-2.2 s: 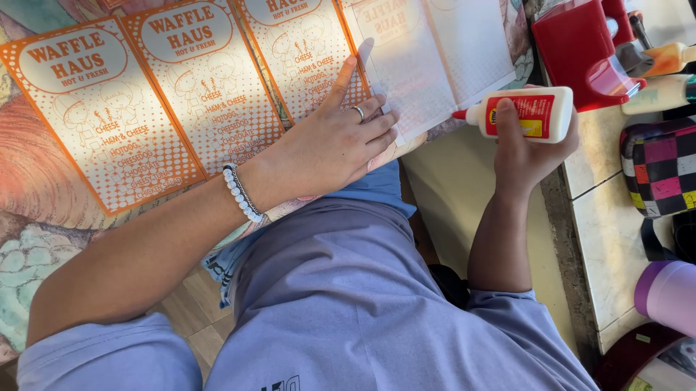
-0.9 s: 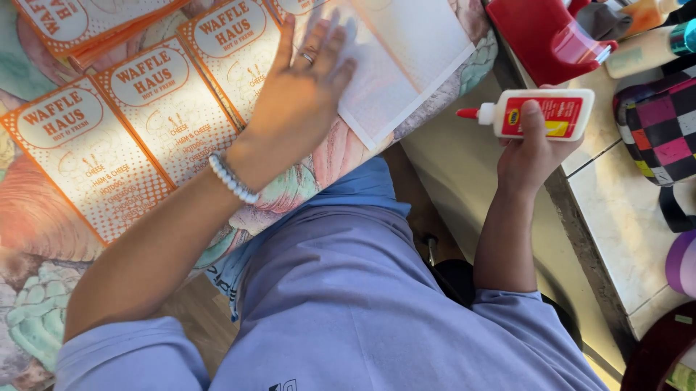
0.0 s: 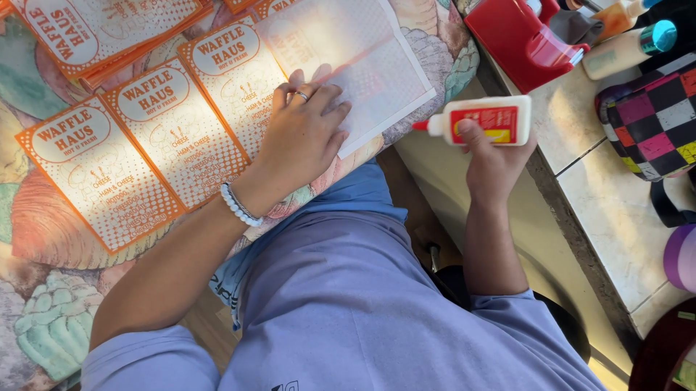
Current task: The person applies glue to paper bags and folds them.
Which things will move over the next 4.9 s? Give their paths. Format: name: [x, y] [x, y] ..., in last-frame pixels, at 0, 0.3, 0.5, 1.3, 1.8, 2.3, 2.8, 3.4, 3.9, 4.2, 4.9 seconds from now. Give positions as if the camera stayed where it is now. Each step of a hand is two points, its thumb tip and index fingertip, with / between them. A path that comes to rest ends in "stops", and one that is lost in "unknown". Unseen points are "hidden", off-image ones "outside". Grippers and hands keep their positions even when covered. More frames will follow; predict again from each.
white glue bottle with red tip: [482, 122] [406, 137] [397, 139] [391, 146] [394, 145] [418, 130] [442, 118] [476, 90] [506, 76] [603, 111] [570, 141]
left hand: [346, 132]/[347, 108] [342, 142]/[345, 110] [339, 144]/[343, 109] [341, 152]/[343, 109] [340, 150]/[344, 110] [340, 146]/[344, 111] [339, 148]/[345, 109] [340, 151]/[345, 109] [337, 149]/[344, 108] [340, 99]/[332, 62] [343, 82]/outside
right hand: [458, 120]/[483, 109] [381, 133]/[399, 123] [369, 136]/[387, 124] [360, 144]/[378, 131] [365, 139]/[385, 130] [392, 123]/[414, 117] [418, 107]/[444, 98] [460, 80]/[494, 67] [488, 63]/[533, 53] [613, 98]/[608, 101] [596, 135]/[598, 145]

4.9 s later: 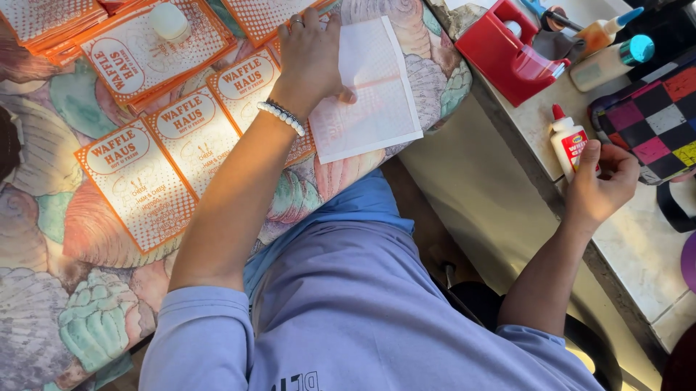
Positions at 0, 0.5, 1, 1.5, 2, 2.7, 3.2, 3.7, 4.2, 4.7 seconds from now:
orange and white Waffle Haus paper bag: [364, 87] [379, 92] [370, 113] [386, 123] [372, 164] [348, 181] [322, 189] [327, 168] [336, 159] [339, 151]
left hand: [353, 102]/[332, 17] [348, 91]/[354, 42] [384, 112]/[365, 98] [379, 110]/[380, 103] [350, 163]/[338, 134] [302, 167]/[307, 156] [306, 165]/[312, 158] [261, 171]/[266, 151] [262, 151]/[243, 193] [251, 154]/[259, 156]
right hand: [595, 141]/[599, 151] [593, 139]/[606, 146] [460, 148]/[486, 127] [456, 145]/[477, 122] [382, 151]/[448, 83] [381, 146]/[430, 88] [312, 163]/[322, 151] [350, 159]/[386, 78] [409, 150]/[464, 33] [413, 111]/[471, 49]

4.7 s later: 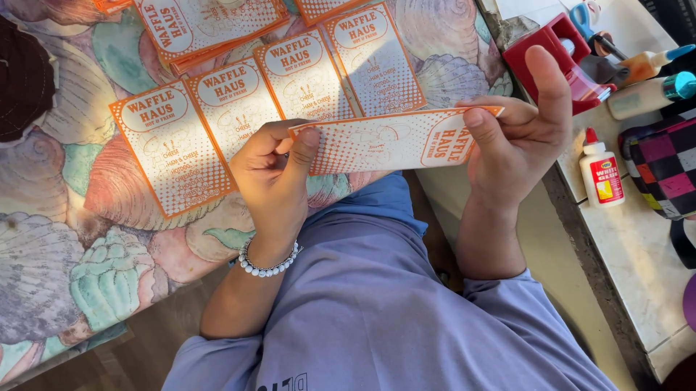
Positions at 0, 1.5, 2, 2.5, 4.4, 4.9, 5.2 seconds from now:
orange and white Waffle Haus paper bag: [394, 140] [379, 173] [394, 164] [409, 154] [461, 64] stops
left hand: [311, 130]/[314, 134] [370, 199]/[370, 150] [365, 197]/[363, 152] [387, 204]/[379, 156] [380, 109]/[384, 106] [378, 112]/[379, 113] [378, 110]/[378, 111]
right hand: [471, 110]/[541, 56] [381, 170]/[368, 137] [431, 142]/[419, 116] [452, 197]/[476, 169] unknown

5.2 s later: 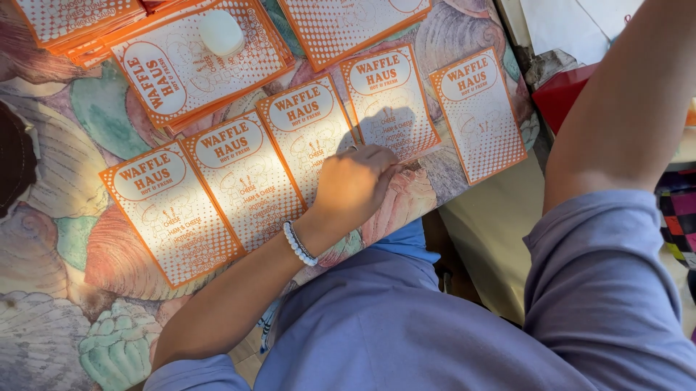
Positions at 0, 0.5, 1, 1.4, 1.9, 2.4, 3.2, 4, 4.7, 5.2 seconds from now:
white glue bottle with red tip: [627, 233] [627, 233] [627, 233] [627, 233] [627, 233] [627, 233] [627, 233] [621, 226] [619, 211] [677, 251]
orange and white Waffle Haus paper bag: [391, 104] [391, 105] [416, 108] [422, 126] [418, 126] [418, 148] [412, 217] [425, 153] [415, 164] [416, 171]
left hand: [393, 165]/[393, 165] [396, 173]/[391, 171] [375, 176]/[367, 134] [414, 210]/[430, 174] [391, 197]/[409, 179] [401, 204]/[412, 181] [474, 283]/[441, 251] [397, 167]/[435, 158] [384, 196]/[397, 178] [385, 197]/[404, 181]

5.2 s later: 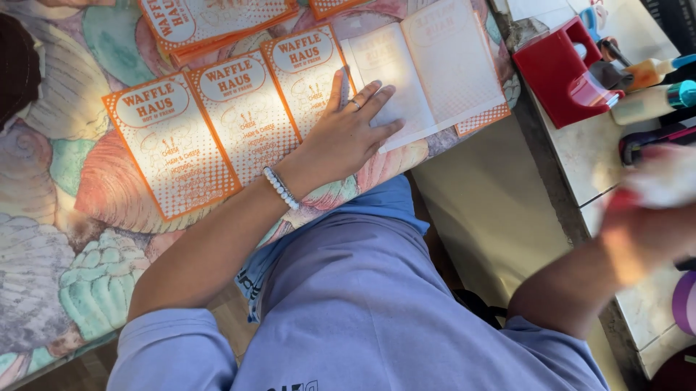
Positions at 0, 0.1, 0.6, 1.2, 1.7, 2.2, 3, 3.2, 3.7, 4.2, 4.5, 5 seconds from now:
white glue bottle with red tip: [658, 182] [628, 147] [504, 129] [432, 134] [434, 142] [454, 135] [466, 131] [496, 119] [505, 117] [575, 145] [578, 150] [568, 146]
orange and white Waffle Haus paper bag: [420, 74] [427, 73] [429, 77] [423, 74] [418, 74] [418, 75] [424, 78] [426, 77] [432, 75] [427, 76] [451, 84] [451, 70]
left hand: [385, 137]/[403, 123] [388, 139]/[405, 124] [383, 140]/[396, 112] [380, 143]/[396, 114] [384, 143]/[397, 114] [385, 144]/[398, 115] [386, 142]/[398, 114] [384, 141]/[398, 114] [383, 145]/[393, 111] [408, 60]/[406, 25] [420, 44]/[441, 7] [373, 76]/[379, 91]
right hand: outside [661, 156]/[666, 127] [485, 128]/[495, 122] [416, 131]/[420, 133] [418, 136]/[425, 138] [439, 126]/[441, 131] [458, 121]/[457, 127] [485, 109]/[486, 113] [499, 108]/[498, 110] [580, 142]/[565, 146] [584, 148]/[563, 151] [575, 145]/[562, 139]

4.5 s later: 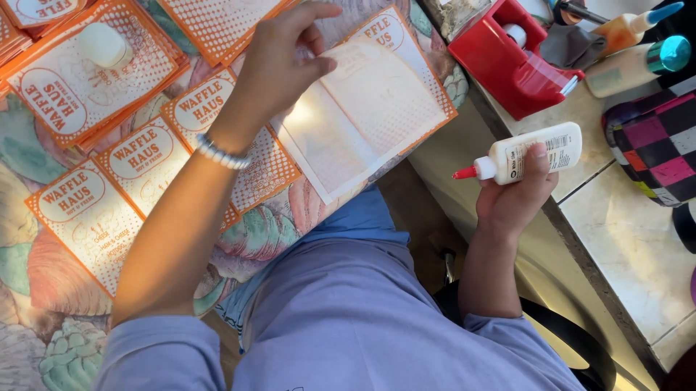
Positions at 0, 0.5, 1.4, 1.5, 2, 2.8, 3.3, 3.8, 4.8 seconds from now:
white glue bottle with red tip: [530, 153] [521, 147] [490, 140] [464, 131] [419, 136] [352, 196] [369, 189] [383, 177] [419, 149]
orange and white Waffle Haus paper bag: [357, 115] [324, 122] [310, 142] [314, 147] [320, 133] [306, 131] [311, 136] stops
left hand: [328, 64]/[337, 20] [261, 131]/[265, 151] [285, 173]/[257, 133] [286, 172]/[265, 147] [286, 167]/[281, 140] [298, 192]/[263, 142] [311, 211]/[266, 145] stops
right hand: [541, 146]/[522, 148] [533, 142]/[520, 133] [493, 134]/[491, 124] [468, 123]/[466, 118] [416, 126]/[416, 121] [326, 201]/[339, 190] [344, 189]/[357, 183] [358, 175]/[374, 175] [395, 141]/[408, 139]

